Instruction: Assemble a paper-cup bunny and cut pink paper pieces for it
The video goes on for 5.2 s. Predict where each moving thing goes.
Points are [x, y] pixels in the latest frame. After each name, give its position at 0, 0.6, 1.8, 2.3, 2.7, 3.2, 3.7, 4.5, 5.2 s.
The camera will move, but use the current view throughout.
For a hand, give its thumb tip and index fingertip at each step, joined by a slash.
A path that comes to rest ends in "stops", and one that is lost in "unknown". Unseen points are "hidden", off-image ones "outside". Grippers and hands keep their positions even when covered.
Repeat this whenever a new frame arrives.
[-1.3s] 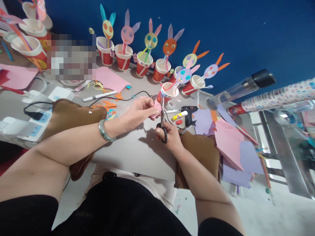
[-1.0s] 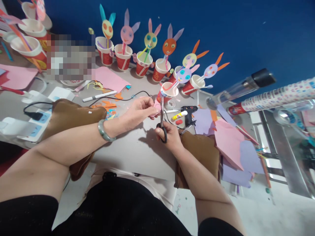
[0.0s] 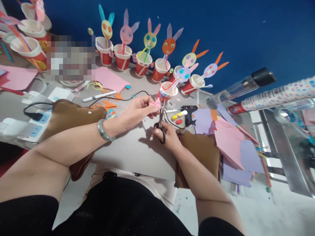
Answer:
left hand: [162, 107]/[153, 108] [158, 113]/[154, 113] [162, 112]/[153, 111] [161, 112]/[154, 111] [160, 112]/[153, 111] [162, 112]/[153, 111] [161, 109]/[154, 108] [161, 111]/[156, 114] [162, 111]/[156, 114]

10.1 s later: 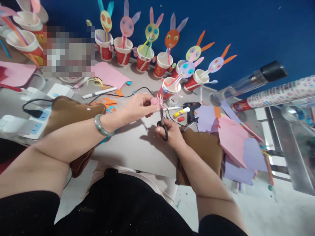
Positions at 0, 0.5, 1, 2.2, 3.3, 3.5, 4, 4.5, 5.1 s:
pink paper piece: [156, 102] [157, 101] [158, 102] [160, 103] [161, 103] stops

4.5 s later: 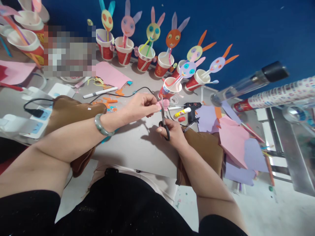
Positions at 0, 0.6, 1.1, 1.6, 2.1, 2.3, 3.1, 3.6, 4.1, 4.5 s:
pink paper piece: [164, 104] [164, 104] [164, 104] [165, 104] [166, 108] [166, 107] [166, 108] [166, 110] [166, 110] hidden

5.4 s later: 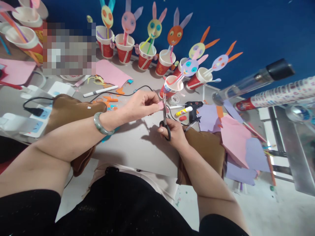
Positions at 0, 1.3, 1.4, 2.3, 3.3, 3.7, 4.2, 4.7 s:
black-handled scissors: [165, 119] [167, 118] [170, 117] [173, 116] [180, 121] [181, 121] [185, 119] [184, 119]
pink paper piece: hidden [154, 115] [154, 115] hidden [159, 119] [161, 120] [163, 116] [163, 117]
small pink paper cutout: [161, 105] [160, 105] [160, 109] [148, 125] stops
left hand: [163, 107]/[155, 110] [162, 106]/[157, 110] [159, 111]/[156, 115] [151, 123]/[144, 120] [160, 122]/[162, 117] [164, 121]/[157, 118] [162, 116]/[161, 110] [166, 119]/[160, 119]
right hand: [155, 128]/[164, 130] [156, 125]/[165, 130] [158, 124]/[166, 128] [154, 121]/[163, 123] [160, 119]/[167, 120] [161, 118]/[167, 121] stops

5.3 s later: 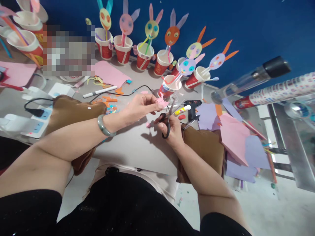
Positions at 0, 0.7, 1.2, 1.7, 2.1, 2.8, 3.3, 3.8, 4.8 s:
black-handled scissors: [168, 115] [163, 116] [163, 116] [164, 116] [163, 117] [163, 117] [163, 117] [163, 117] [197, 113]
pink paper piece: [162, 103] [160, 104] [161, 104] [161, 104] [160, 103] [160, 104] [160, 103] [160, 103] [156, 94]
left hand: [166, 106]/[159, 108] [166, 106]/[157, 109] [165, 107]/[157, 109] [165, 106]/[156, 109] [163, 106]/[156, 108] [164, 107]/[157, 109] [163, 106]/[157, 108] [161, 105]/[156, 106] [161, 96]/[153, 100]
right hand: [157, 124]/[160, 120] [153, 123]/[156, 126] [154, 123]/[157, 126] [154, 123]/[158, 127] [154, 123]/[159, 128] [153, 124]/[158, 127] [153, 124]/[160, 129] [153, 124]/[160, 129] [204, 110]/[186, 120]

